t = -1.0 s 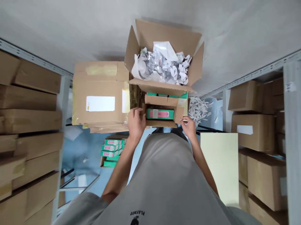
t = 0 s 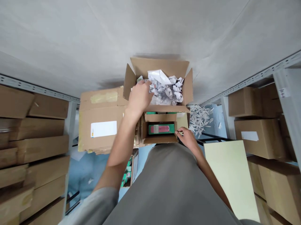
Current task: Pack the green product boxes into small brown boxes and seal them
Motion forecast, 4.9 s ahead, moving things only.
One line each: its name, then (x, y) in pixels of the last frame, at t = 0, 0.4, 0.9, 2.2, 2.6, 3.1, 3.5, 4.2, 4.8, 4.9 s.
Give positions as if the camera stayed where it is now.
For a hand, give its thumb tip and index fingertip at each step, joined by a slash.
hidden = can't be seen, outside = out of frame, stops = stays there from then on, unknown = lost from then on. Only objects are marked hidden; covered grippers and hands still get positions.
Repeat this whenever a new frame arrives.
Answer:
small brown cardboard box: (161, 128) (161, 128) (161, 128) (159, 136) stops
clear plastic cushioning wrap: (159, 94) (160, 93) (152, 82) (167, 131) (165, 127) (166, 118) (164, 131) (165, 129) (162, 128) (162, 128)
left hand: (153, 93)/(152, 87) (154, 91)/(153, 90) (146, 82)/(148, 84) (152, 128)/(152, 129) (150, 121)/(151, 122) (156, 113)/(158, 110) (149, 133)/(155, 130) (154, 129)/(157, 121) (155, 134)/(159, 126) (156, 134)/(160, 125)

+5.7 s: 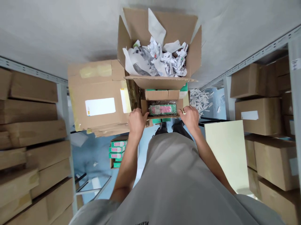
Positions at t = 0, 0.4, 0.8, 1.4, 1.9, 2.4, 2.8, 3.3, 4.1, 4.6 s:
small brown cardboard box: (162, 106) (178, 110) (232, 142) (251, 177) (248, 172) (247, 173) (242, 169) (259, 175) stops
clear plastic cushioning wrap: (162, 109) (173, 113) (216, 136) (236, 167) (237, 164) hidden hidden hidden hidden hidden
orange and blue tape dispenser: hidden hidden outside outside outside outside outside outside (294, 191) (259, 181)
left hand: (146, 113)/(143, 112) (156, 111)/(154, 113) (207, 128)/(204, 128) (232, 155)/(230, 154) (231, 157)/(241, 152) (234, 157)/(236, 156) (233, 153)/(233, 153) (252, 158)/(251, 160) (276, 185)/(273, 181) (256, 183)/(249, 175)
right hand: (181, 110)/(182, 112) (192, 117)/(191, 119) (225, 148)/(222, 150) (238, 182)/(233, 179) (236, 176)/(239, 175) (240, 178)/(239, 176) (238, 178)/(236, 174) (268, 188)/(265, 183) (292, 190)/(282, 185) (260, 182)/(246, 174)

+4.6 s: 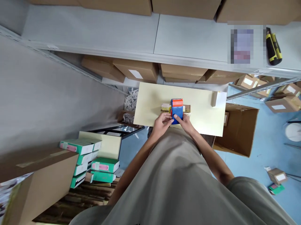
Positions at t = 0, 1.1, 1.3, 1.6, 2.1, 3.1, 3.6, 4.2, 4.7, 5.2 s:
small brown cardboard box: (168, 109) (168, 109) (168, 109) (168, 109) (168, 109) (177, 110) (178, 111) (175, 111) (179, 116) (174, 112)
orange and blue tape dispenser: (177, 111) (175, 119) (179, 120) (181, 112) (178, 110) (209, 111) (202, 114) (197, 115) (206, 84) (201, 114)
left hand: (174, 119)/(171, 116) (168, 112)/(167, 114) (164, 114)/(164, 116) (156, 108)/(157, 111) (160, 109)/(159, 110) (168, 106)/(168, 101) (168, 106)/(168, 102) (168, 109)/(165, 101) (195, 99)/(198, 85) (164, 111)/(160, 108)
right hand: (174, 115)/(174, 115) (175, 122)/(178, 120) (178, 124)/(185, 124) (180, 115)/(188, 116) (175, 113)/(185, 114) (200, 115)/(208, 116) (194, 118)/(202, 117) (195, 114)/(198, 118) (200, 89)/(201, 89) (197, 116)/(198, 113)

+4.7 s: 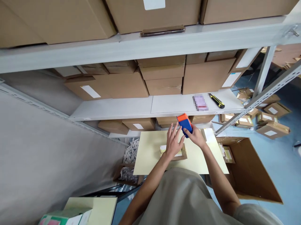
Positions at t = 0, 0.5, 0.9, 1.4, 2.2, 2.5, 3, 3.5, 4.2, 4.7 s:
small brown cardboard box: (175, 153) (173, 152) (173, 151) (173, 152) (168, 148) stops
orange and blue tape dispenser: (185, 125) (197, 149) (199, 150) (199, 150) (195, 150) (194, 169) (204, 193) (203, 186) (199, 155) (196, 154)
left hand: (183, 136)/(182, 126) (164, 152)/(161, 150) (168, 152)/(163, 153) (163, 154)/(163, 155) (183, 174)/(181, 171) (200, 177)/(198, 178) (191, 191)/(191, 189) (194, 186)/(194, 187) (176, 162)/(175, 163) (173, 156)/(171, 156)
right hand: (184, 128)/(187, 129) (196, 153)/(196, 150) (179, 150)/(186, 148) (185, 152)/(184, 150) (193, 154)/(197, 154) (196, 174)/(196, 174) (209, 199)/(206, 192) (209, 190)/(207, 183) (201, 161)/(201, 153) (197, 159)/(199, 153)

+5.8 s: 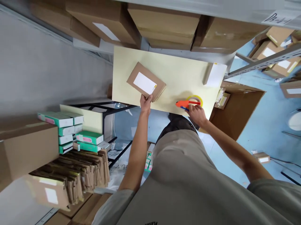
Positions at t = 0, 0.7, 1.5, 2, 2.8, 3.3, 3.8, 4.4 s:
small brown cardboard box: (146, 83) (144, 82) (143, 86) (141, 89) (138, 93) (137, 93) (136, 88) (73, 72)
orange and blue tape dispenser: (190, 104) (167, 91) (156, 106) (191, 94) (167, 97) (167, 85) (165, 71) outside
left hand: (152, 92)/(149, 90) (143, 92)/(133, 78) (157, 83)/(143, 71) unknown
right hand: (184, 109)/(187, 106) (166, 97)/(165, 93) (154, 112)/(153, 110) (185, 101)/(190, 97) (168, 100)/(167, 96) (163, 88)/(169, 85) (163, 70)/(169, 78) outside

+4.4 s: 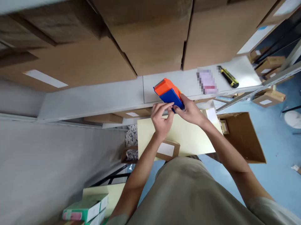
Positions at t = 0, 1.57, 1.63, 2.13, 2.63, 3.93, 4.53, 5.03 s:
small brown cardboard box: (167, 149) (176, 130) (178, 132) (180, 135) (182, 130) (184, 132) stops
orange and blue tape dispenser: (169, 94) (171, 84) stops
white label sheet: hidden hidden hidden hidden hidden (213, 112) (216, 124) (219, 130)
left hand: (172, 107)/(175, 101) (167, 133)/(166, 133) (170, 135)/(168, 134) (174, 137)/(174, 137) (177, 142)/(172, 135) (206, 128)/(204, 119) (208, 128)/(208, 118) (217, 124)/(220, 130)
right hand: (174, 105)/(173, 101) (193, 130)/(188, 129) (193, 130)/(189, 131) (188, 132)/(189, 136) unknown

